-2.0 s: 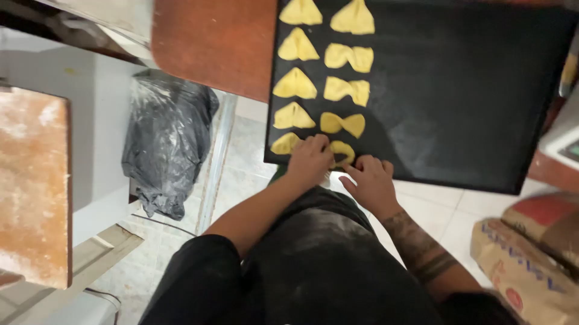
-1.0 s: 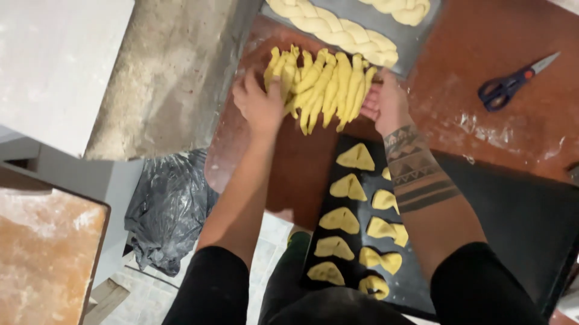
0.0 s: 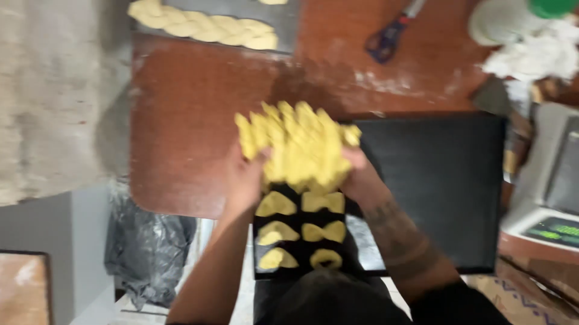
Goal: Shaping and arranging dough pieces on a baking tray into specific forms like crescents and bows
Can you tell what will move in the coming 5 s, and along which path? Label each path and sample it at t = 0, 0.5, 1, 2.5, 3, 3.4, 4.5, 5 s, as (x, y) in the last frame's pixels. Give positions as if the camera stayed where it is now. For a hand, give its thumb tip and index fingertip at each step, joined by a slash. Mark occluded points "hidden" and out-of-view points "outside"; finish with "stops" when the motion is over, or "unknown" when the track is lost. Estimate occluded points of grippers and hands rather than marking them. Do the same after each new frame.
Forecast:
bunch of yellow dough rolls: (299, 146) (438, 233) (446, 234) stops
yellow dough crescent: hidden hidden (390, 216) (368, 139) stops
yellow dough crescent: hidden hidden hidden hidden (390, 228) (408, 190) (414, 137) (406, 141)
left hand: (266, 145)/(254, 131) (408, 222)/(396, 216) (398, 219)/(395, 209) (369, 148)/(365, 150) (383, 207)/(386, 195) (395, 194)/(396, 185) (416, 157)/(413, 147) (419, 232)/(415, 219)
right hand: (331, 130)/(315, 127) (454, 229)/(464, 228) (423, 222)/(407, 212) (375, 161)/(372, 147) (404, 230)/(400, 215) (425, 190)/(414, 180) (416, 159)/(413, 149) (417, 231)/(413, 217)

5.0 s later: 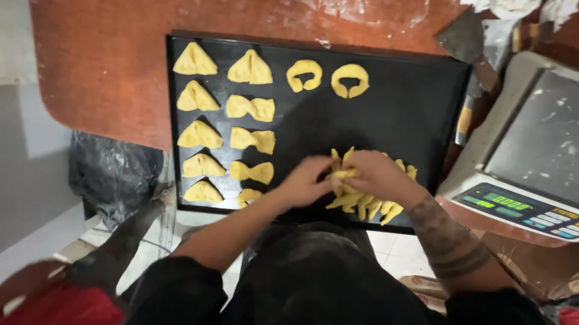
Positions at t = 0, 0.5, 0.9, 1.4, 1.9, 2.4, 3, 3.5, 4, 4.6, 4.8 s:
yellow dough crescent: (344, 174) (310, 131) (309, 110) (306, 112) stops
yellow dough crescent: hidden hidden hidden hidden (348, 177) (343, 132) (350, 113) stops
yellow dough crescent: hidden hidden hidden hidden hidden hidden hidden (337, 164) (329, 190) (302, 135) (303, 138)
left hand: (340, 181)/(343, 169) (292, 132)/(286, 131) (294, 118)/(295, 114) (295, 120)/(290, 122) (337, 187)/(346, 177) (321, 130)/(333, 119) (338, 118)/(333, 129) (336, 136)/(337, 132) (311, 194)/(322, 180) (289, 150)/(290, 149) (292, 145)/(288, 149)
right hand: (343, 181)/(344, 167) (334, 141)/(329, 139) (315, 123)/(319, 115) (330, 133)/(339, 132) (346, 182)/(350, 168) (370, 141)/(364, 140) (356, 131)/(357, 130) (339, 178)/(347, 164) (347, 187)/(337, 183) (307, 156)/(307, 143) (307, 152)/(310, 150)

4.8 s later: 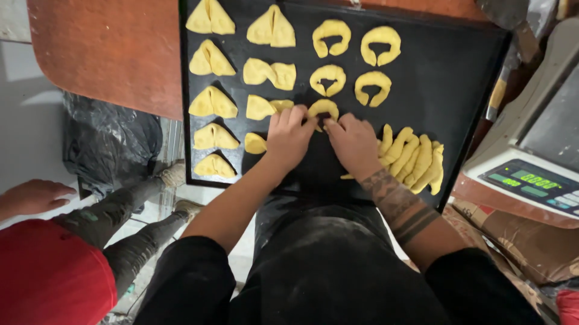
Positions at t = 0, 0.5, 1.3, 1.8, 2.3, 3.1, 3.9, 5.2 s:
yellow dough crescent: hidden hidden (386, 150) (356, 180) (317, 144) stops
yellow dough crescent: hidden hidden hidden hidden hidden hidden (336, 201) (310, 183)
left hand: (314, 117)/(310, 121) (319, 121)/(313, 130) (331, 159)/(339, 152) (337, 185)/(341, 181) (296, 157)/(296, 158) (307, 159)/(306, 163) (317, 206)/(322, 201) (297, 189)/(296, 192)
right hand: (328, 127)/(331, 124) (323, 127)/(329, 125) (390, 163)/(391, 154) (358, 189)/(349, 188) (328, 178)/(332, 162) (338, 154)/(339, 154) (339, 207)/(335, 195) (330, 182)/(333, 177)

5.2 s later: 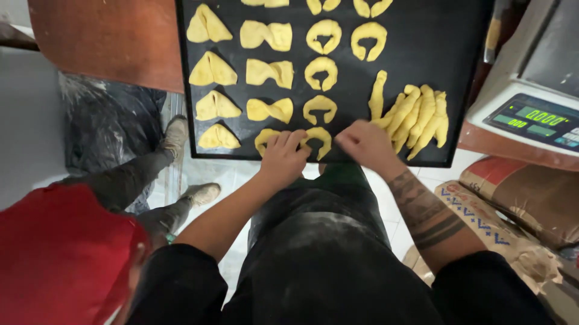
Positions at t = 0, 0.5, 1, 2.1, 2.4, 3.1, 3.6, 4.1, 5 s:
yellow dough crescent: (317, 141) (334, 127) stops
yellow dough crescent: hidden (386, 105) (432, 35) outside outside stops
yellow dough crescent: hidden hidden hidden hidden hidden hidden (423, 105) (438, 85) outside
left hand: (304, 148)/(303, 152) (385, 114)/(378, 89) (407, 46)/(423, 20) outside outside (422, 6)/outside (426, 59)/(428, 45) (438, 82)/(434, 80) outside
right hand: (336, 140)/(339, 137) (386, 113)/(386, 101) (452, 35)/(450, 19) (425, 15)/(421, 1) (424, 17)/(427, 20) (423, 24)/(425, 0) (430, 112)/(431, 97) (459, 84)/(455, 62) (470, 12)/(468, 4)

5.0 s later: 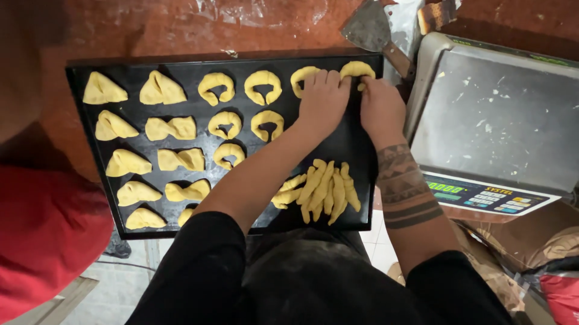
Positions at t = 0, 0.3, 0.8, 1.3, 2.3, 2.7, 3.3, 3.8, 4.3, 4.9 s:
yellow dough crescent: hidden hidden hidden (348, 181) (311, 135) (307, 114) stops
yellow dough crescent: hidden hidden hidden hidden hidden hidden (335, 172) (353, 173) (332, 151) (351, 110)
left hand: (340, 81)/(343, 83) (343, 75)/(342, 91) (349, 99)/(349, 100) (321, 172)/(326, 169) (294, 139)/(291, 140) (298, 127)/(299, 127) (299, 156)/(304, 150) (333, 191)/(335, 183) (311, 151)/(307, 152) (337, 117)/(338, 122)
right hand: (367, 88)/(366, 79) (364, 85)/(368, 79) (360, 101)/(362, 86) (346, 194)/(351, 173) (335, 147)/(331, 146) (318, 133)/(316, 120) (330, 183)/(332, 165) (363, 170)/(372, 155) (353, 160)/(346, 159) (361, 126)/(362, 116)

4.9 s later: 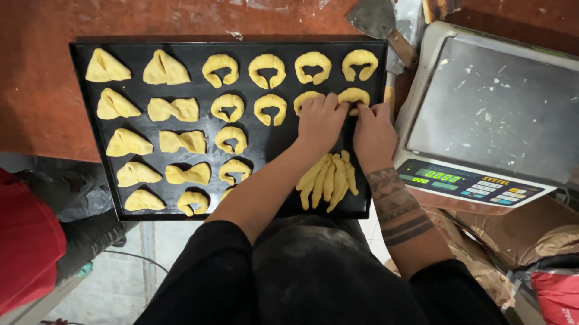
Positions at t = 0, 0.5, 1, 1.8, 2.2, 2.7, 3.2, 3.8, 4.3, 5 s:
yellow dough crescent: hidden hidden hidden (279, 166) (270, 137) stops
left hand: (339, 103)/(340, 109) (353, 116)/(348, 115) (315, 144)/(317, 132) (254, 173)/(257, 175) (260, 153)/(263, 143) (261, 153)/(258, 155) (259, 154)/(255, 160) (259, 153)/(252, 162) (258, 167)/(260, 161) (285, 159)/(281, 165)
right hand: (362, 114)/(364, 103) (357, 129)/(356, 112) (339, 148)/(338, 139) (301, 174)/(297, 172) (285, 156)/(277, 141) (290, 155)/(296, 157) (281, 165)/(284, 162) (279, 158)/(287, 158) (292, 167)/(294, 159) (327, 171)/(324, 168)

